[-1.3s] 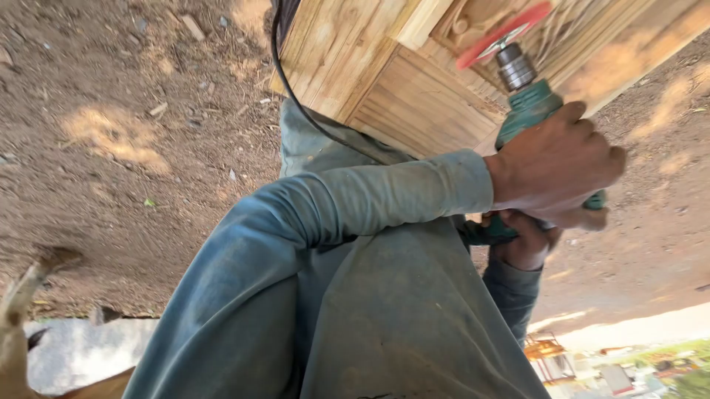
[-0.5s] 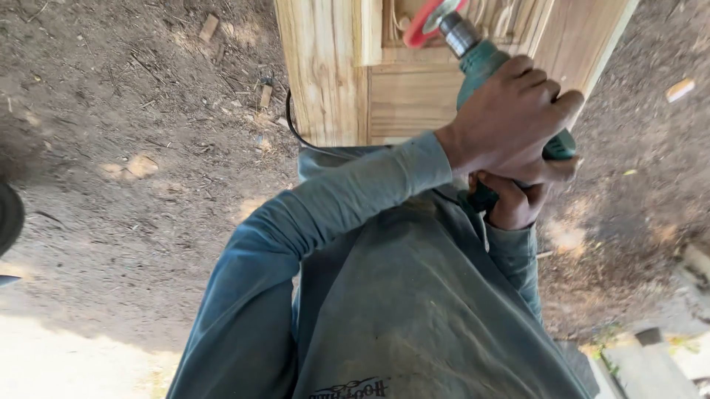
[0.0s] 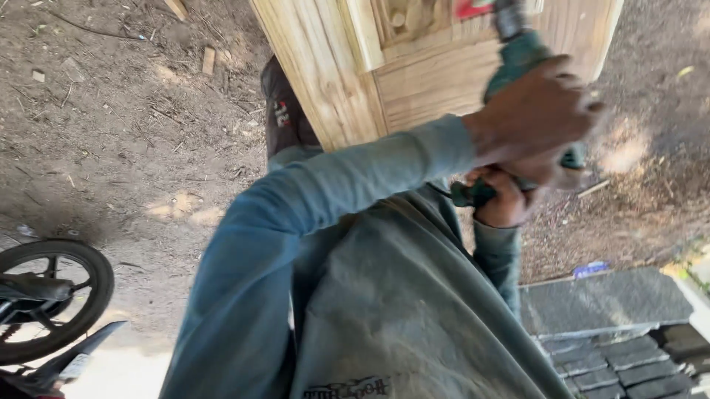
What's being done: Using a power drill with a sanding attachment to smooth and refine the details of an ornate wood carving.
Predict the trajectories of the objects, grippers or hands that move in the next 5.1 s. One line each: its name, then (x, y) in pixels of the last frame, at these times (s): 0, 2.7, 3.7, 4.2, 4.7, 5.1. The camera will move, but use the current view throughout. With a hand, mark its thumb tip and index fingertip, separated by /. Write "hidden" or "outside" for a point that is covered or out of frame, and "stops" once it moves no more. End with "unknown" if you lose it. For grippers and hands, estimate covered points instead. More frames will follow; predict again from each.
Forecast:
green power drill with red brush wheel: (532, 89) outside outside outside outside outside
left hand: (589, 173)/(580, 123) outside outside outside unknown
right hand: (492, 173)/(504, 155) outside (561, 81)/(559, 82) (540, 63)/(531, 61) (511, 63)/(514, 63) (549, 84)/(539, 85)

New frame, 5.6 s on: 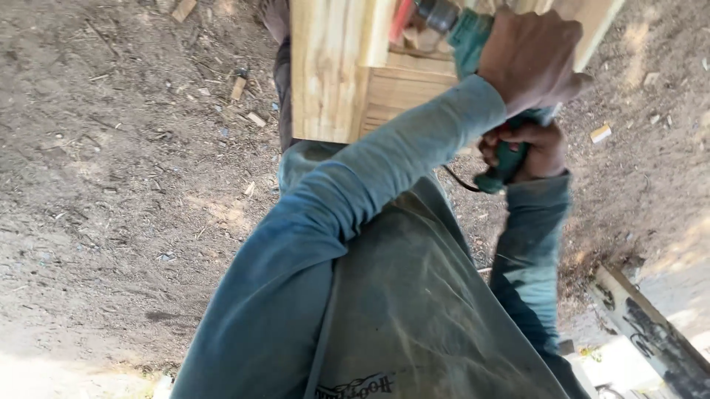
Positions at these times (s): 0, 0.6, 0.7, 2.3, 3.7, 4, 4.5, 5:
green power drill with red brush wheel: (494, 55) (487, 51) (489, 48) (472, 53) (496, 50) (493, 53) (491, 35) (491, 27)
left hand: (583, 77)/(548, 53) (584, 62)/(544, 41) (584, 59)/(544, 33) (575, 54)/(544, 4) (579, 90)/(540, 73) (591, 72)/(543, 65) (582, 59)/(534, 52) (598, 49)/(549, 41)
right hand: (511, 131)/(503, 131) (509, 126)/(500, 120) (514, 126)/(502, 123) (502, 122)/(493, 114) (489, 138)/(510, 100) (500, 132)/(497, 117) (505, 126)/(501, 121) (505, 116)/(503, 110)

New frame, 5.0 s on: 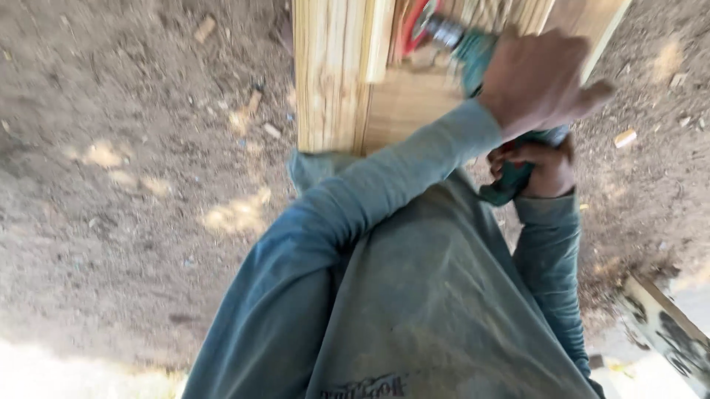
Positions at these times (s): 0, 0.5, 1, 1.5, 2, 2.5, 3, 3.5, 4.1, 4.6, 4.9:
green power drill with red brush wheel: (499, 69) (500, 76) (510, 69) (526, 62) (526, 60) (502, 59) (505, 56) (513, 44) (515, 61) stops
left hand: (607, 91)/(558, 81) (596, 96)/(552, 89) (591, 112)/(547, 83) (599, 102)/(566, 78) (605, 110)/(574, 72) (589, 104)/(548, 70) (603, 80)/(555, 58) (619, 66)/(568, 41) (634, 72)/(574, 45) (641, 77)/(583, 41) (643, 80)/(587, 38)
right hand: (514, 153)/(513, 146) (512, 159)/(506, 146) (522, 150)/(513, 135) (532, 146)/(529, 143) (526, 146)/(527, 143) (508, 142)/(500, 131) (520, 139)/(511, 127) (546, 128)/(536, 123) (547, 140)/(532, 121) stops

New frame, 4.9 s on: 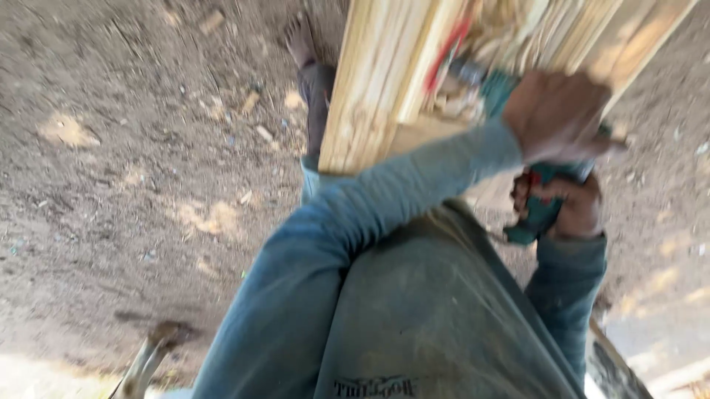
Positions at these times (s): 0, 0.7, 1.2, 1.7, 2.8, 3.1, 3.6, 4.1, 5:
green power drill with red brush wheel: (521, 109) (559, 146) (550, 134) (595, 111) (529, 58) (546, 62) (492, 92) (505, 75) (513, 73)
left hand: (631, 146)/(586, 103) (624, 208)/(607, 173) (615, 206)/(602, 168) (658, 157)/(645, 137) (634, 120)/(621, 54) (542, 91)/(522, 42) (503, 42)/(502, 46) (512, 30)/(511, 24) (525, 29)/(525, 28)
right hand: (543, 185)/(535, 165) (536, 224)/(550, 197) (529, 214)/(528, 198) (571, 209)/(552, 202) (516, 154)/(564, 117) (502, 158)/(574, 117) (485, 157)/(531, 106) (495, 141)/(542, 92) (511, 132)/(547, 93)

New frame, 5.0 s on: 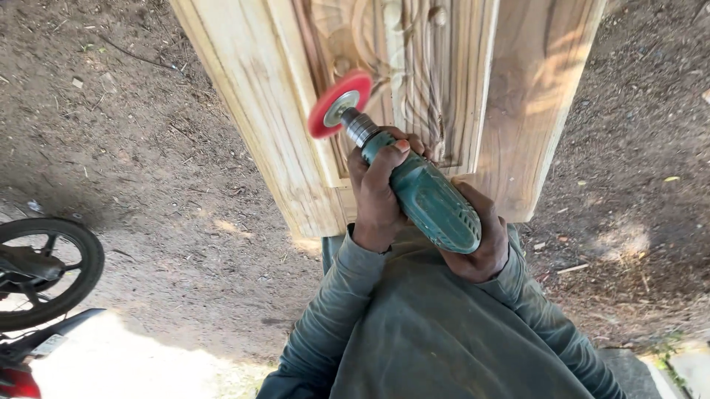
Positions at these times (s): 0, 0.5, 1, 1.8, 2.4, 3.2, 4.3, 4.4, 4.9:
green power drill with red brush wheel: (410, 183) (418, 182) (420, 182) (418, 193) (418, 193) (412, 208) (408, 226) (409, 226) (422, 207)
left hand: (398, 148)/(404, 138) (400, 145)/(404, 132) (403, 148)/(407, 136) (399, 157)/(401, 142) (398, 158)/(403, 146) (385, 173)/(389, 161) (384, 196)/(384, 189) (386, 194)/(386, 188) (414, 163)/(415, 156)
right hand: (437, 229)/(461, 183) (442, 230)/(464, 180) (445, 234)/(464, 182) (441, 235)/(464, 184) (444, 238)/(461, 188) (451, 254)/(453, 195) (434, 263)/(442, 214) (433, 263)/(444, 216) (428, 252)/(454, 208)

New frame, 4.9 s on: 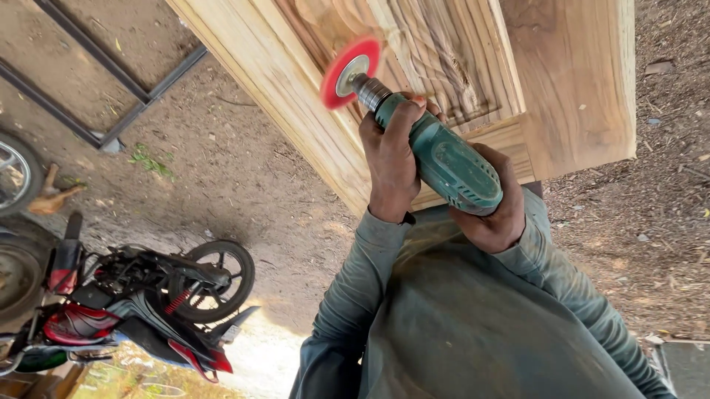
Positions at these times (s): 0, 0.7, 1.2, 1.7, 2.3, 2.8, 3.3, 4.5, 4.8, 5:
green power drill with red brush wheel: (435, 150) (442, 154) (393, 173) (451, 193) (539, 138) (546, 141) (513, 83) (468, 83) (464, 83) (467, 90)
left hand: (412, 103)/(415, 98) (428, 100)/(433, 99) (382, 129)/(387, 124) (469, 150)/(469, 158) (571, 86)/(558, 99) (560, 146)/(514, 93) (612, 172)/(579, 94) (573, 126)/(525, 88) (565, 122)/(516, 82) (569, 120)/(516, 88)
right hand: (455, 200)/(473, 147) (454, 208)/(478, 157) (419, 232)/(437, 175) (430, 238)/(474, 208) (491, 186)/(539, 180) (521, 211)/(539, 174) (535, 179)/(540, 159) (513, 158)/(516, 136) (514, 156)/(517, 129) (517, 159)/(510, 150)

